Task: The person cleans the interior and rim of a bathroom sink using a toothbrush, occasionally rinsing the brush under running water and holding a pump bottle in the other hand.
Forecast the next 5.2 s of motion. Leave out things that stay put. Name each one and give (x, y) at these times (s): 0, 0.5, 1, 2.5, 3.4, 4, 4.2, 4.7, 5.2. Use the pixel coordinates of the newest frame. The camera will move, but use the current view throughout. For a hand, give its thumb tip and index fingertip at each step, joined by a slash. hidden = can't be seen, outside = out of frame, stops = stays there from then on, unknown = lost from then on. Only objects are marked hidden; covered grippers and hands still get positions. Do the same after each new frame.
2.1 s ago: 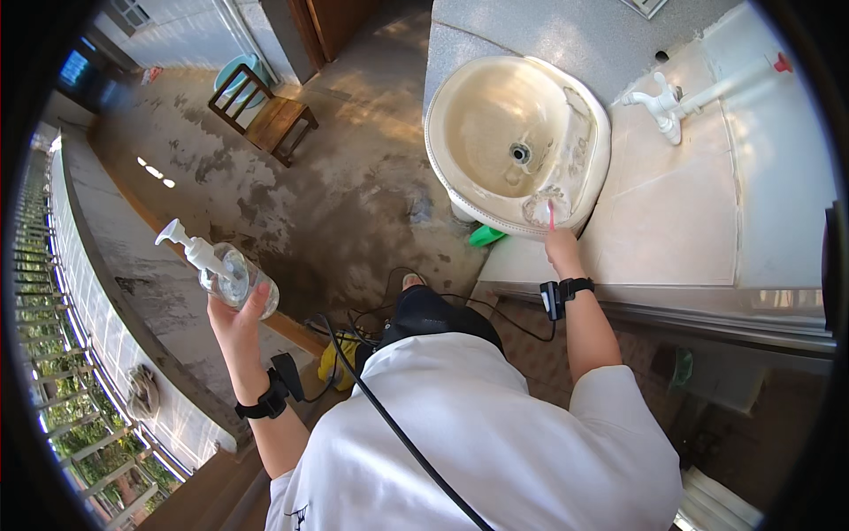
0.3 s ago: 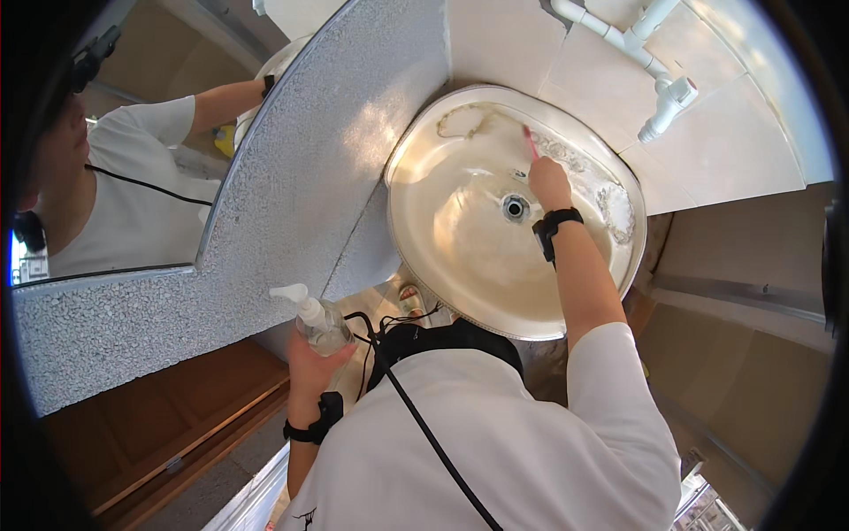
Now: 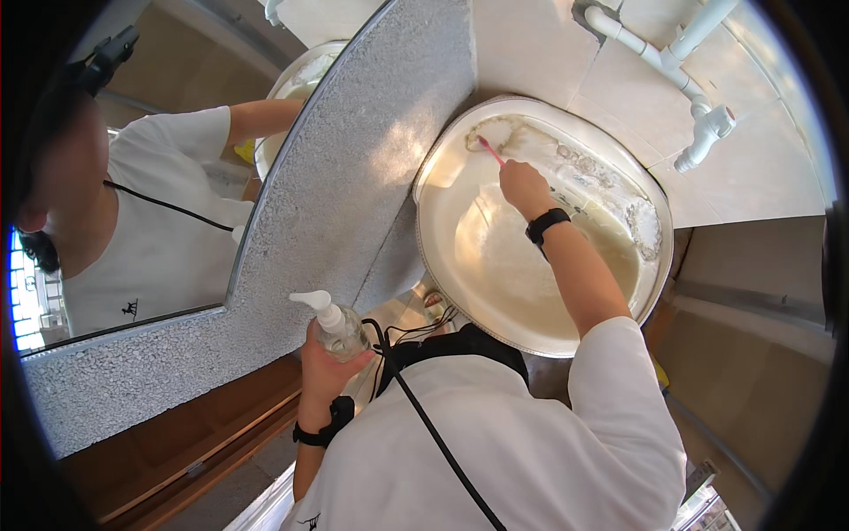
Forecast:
pink toothbrush: (494, 153) (456, 181) (455, 187) (503, 143) (553, 161) (600, 174) (553, 154) (540, 132) (522, 133)
left hand: (369, 350)/(338, 312) (364, 351)/(335, 314) (365, 355)/(335, 317) (365, 360)/(336, 324) (370, 360)/(341, 324) (368, 351)/(346, 317) (370, 350)/(348, 316) (367, 362)/(342, 325) (362, 365)/(334, 331)
right hand: (515, 163)/(519, 169) (476, 195)/(484, 198) (475, 210)/(481, 211) (519, 160)/(521, 166) (554, 175)/(557, 186) (592, 191)/(593, 195) (558, 176)/(558, 179) (546, 150)/(545, 154) (534, 152)/(534, 156)

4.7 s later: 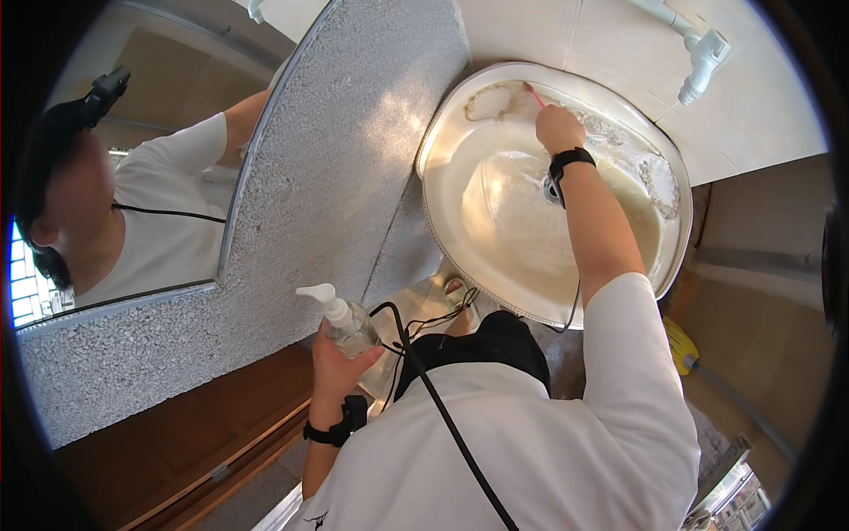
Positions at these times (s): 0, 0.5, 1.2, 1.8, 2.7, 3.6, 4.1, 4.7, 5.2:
pink toothbrush: (537, 98) (519, 102) (541, 105) (517, 103) (524, 112) (568, 160) (579, 149) (616, 173) (590, 148)
clear pump bottle: (349, 325) (347, 331) (345, 328) (351, 329) hidden (364, 329) (368, 320) stops
right hand: (546, 115)/(546, 120) (534, 119)/(535, 123) (549, 126)/(554, 129) (523, 123)/(525, 131) (531, 135)/(535, 140) (583, 166)/(589, 168) (598, 155)/(609, 157) (630, 169)/(641, 172) (606, 149)/(621, 155)

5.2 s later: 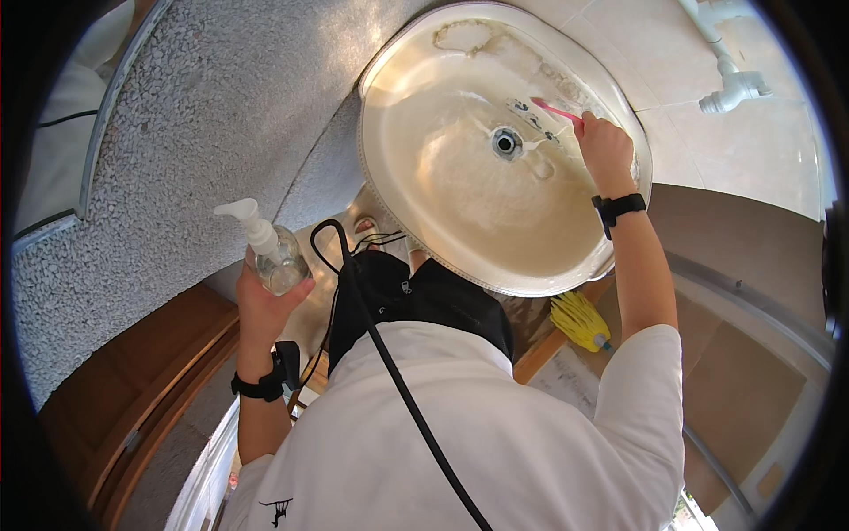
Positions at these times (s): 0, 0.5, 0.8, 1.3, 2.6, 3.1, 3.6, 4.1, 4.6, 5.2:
pink toothbrush: (560, 113) (481, 222) (467, 218) (440, 233) (437, 238) (451, 256) (531, 295) (556, 303) (614, 219) (571, 110)
clear pump bottle: (275, 255) (270, 257) (270, 257) (273, 240) (280, 223) (281, 217) (289, 211) (294, 193) (293, 219) (247, 297)
left hand: (307, 278)/(277, 238) (301, 278)/(274, 242) (303, 280)/(277, 245) (307, 270)/(283, 227) (303, 262)/(292, 202) (304, 257)/(297, 203) (310, 250)/(308, 200) (316, 238)/(311, 188) (328, 252)/(308, 208) (285, 308)/(244, 273)
right hand: (578, 120)/(591, 130) (499, 231)/(509, 252) (476, 223)/(484, 246) (459, 249)/(468, 265) (439, 264)/(447, 278) (454, 284)/(459, 298) (518, 311)/(512, 321) (565, 312)/(558, 322) (606, 236)/(600, 238) (576, 139)/(573, 138)

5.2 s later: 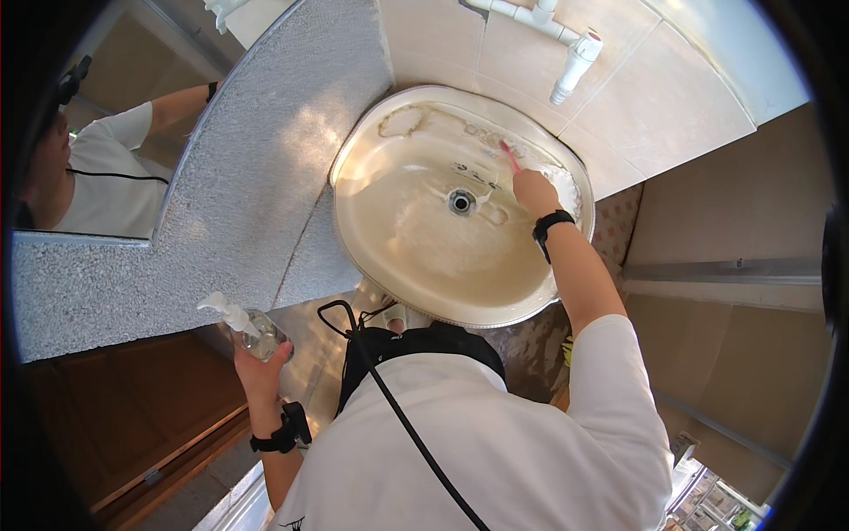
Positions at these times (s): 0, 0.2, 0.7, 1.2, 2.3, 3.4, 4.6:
pink toothbrush: (511, 158) (518, 150) (512, 165) (604, 27) (547, 105) (591, 113) (602, 105)
clear pump bottle: (257, 332) (260, 317) (268, 292) (282, 263) (269, 283) (275, 280) (276, 277)
left hand: (285, 342)/(256, 315) (290, 332)/(263, 304) (293, 308)/(267, 278) (304, 283)/(284, 251) (290, 301)/(269, 271) (295, 297)/(274, 267) (297, 294)/(278, 265)
right hand: (520, 182)/(521, 182) (525, 170)/(526, 174) (521, 178)/(526, 192) (603, 45)/(620, 77) (561, 114)/(536, 121) (610, 130)/(615, 124) (623, 118)/(629, 118)

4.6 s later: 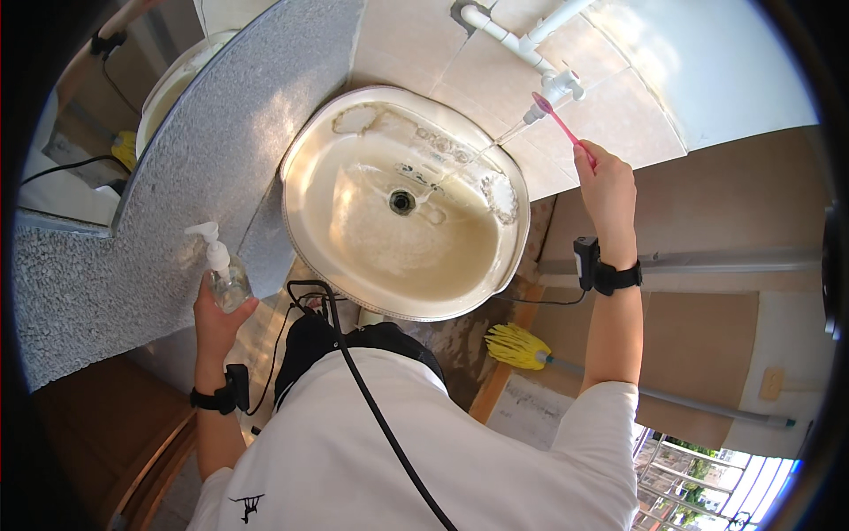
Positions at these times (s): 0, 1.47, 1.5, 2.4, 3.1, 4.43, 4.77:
pink toothbrush: (564, 127) (544, 118) (538, 113) (551, 108) (557, 92) (491, 140) (577, 91)
clear pump bottle: (227, 277) (209, 291) (208, 290) (219, 286) (219, 284) (241, 270) (247, 265)
left hand: (252, 296)/(229, 265) (239, 310)/(209, 275) (239, 307)/(209, 274) (249, 307)/(222, 276) (250, 306)/(223, 273) (268, 294)/(244, 258) (272, 290)/(250, 255)
right hand: (583, 141)/(584, 140) (538, 129)/(517, 126) (537, 126)/(517, 122) (542, 119)/(524, 114) (561, 113)/(545, 121) (510, 143)/(496, 151) (591, 119)/(576, 127)

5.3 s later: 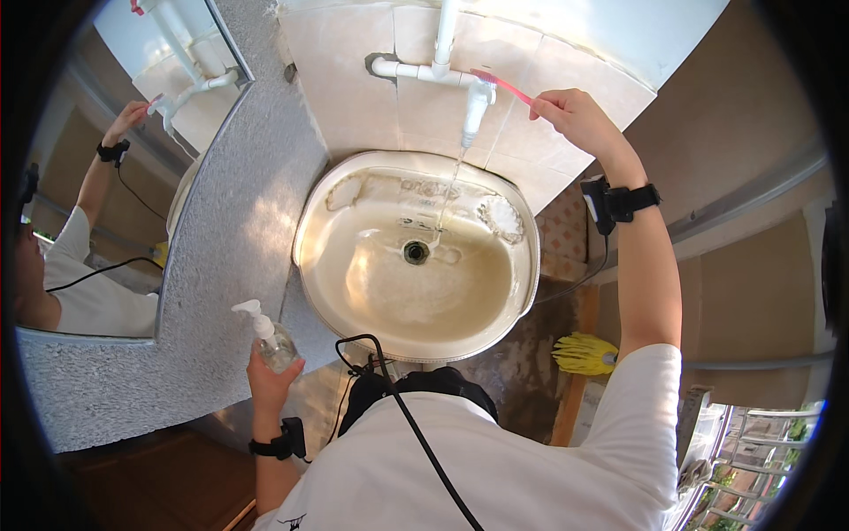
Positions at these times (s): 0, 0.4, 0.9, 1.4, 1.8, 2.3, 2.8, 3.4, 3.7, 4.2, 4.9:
pink toothbrush: (508, 88) (514, 123) (499, 148) (489, 155) (490, 154) (488, 139) (491, 224) (456, 212) (459, 204) (441, 196) (471, 204)
clear pump bottle: (273, 344) (272, 343) (270, 347) (266, 353) (269, 352) (272, 349) (264, 368) stops
left hand: (299, 358)/(274, 333) (297, 358)/(272, 333) (295, 362)/(272, 339) (291, 367)/(268, 345) (293, 365)/(269, 341) (294, 363)/(271, 341) (287, 379)/(262, 356) stops
right hand: (536, 99)/(537, 111) (537, 130)/(546, 136) (514, 163)/(528, 171) (512, 161)/(528, 169) (517, 161)/(531, 167) (509, 153)/(520, 165) (484, 230)/(480, 237) (464, 230)/(460, 235) (466, 216)/(468, 223) (450, 211)/(451, 221) (476, 214)/(481, 224)

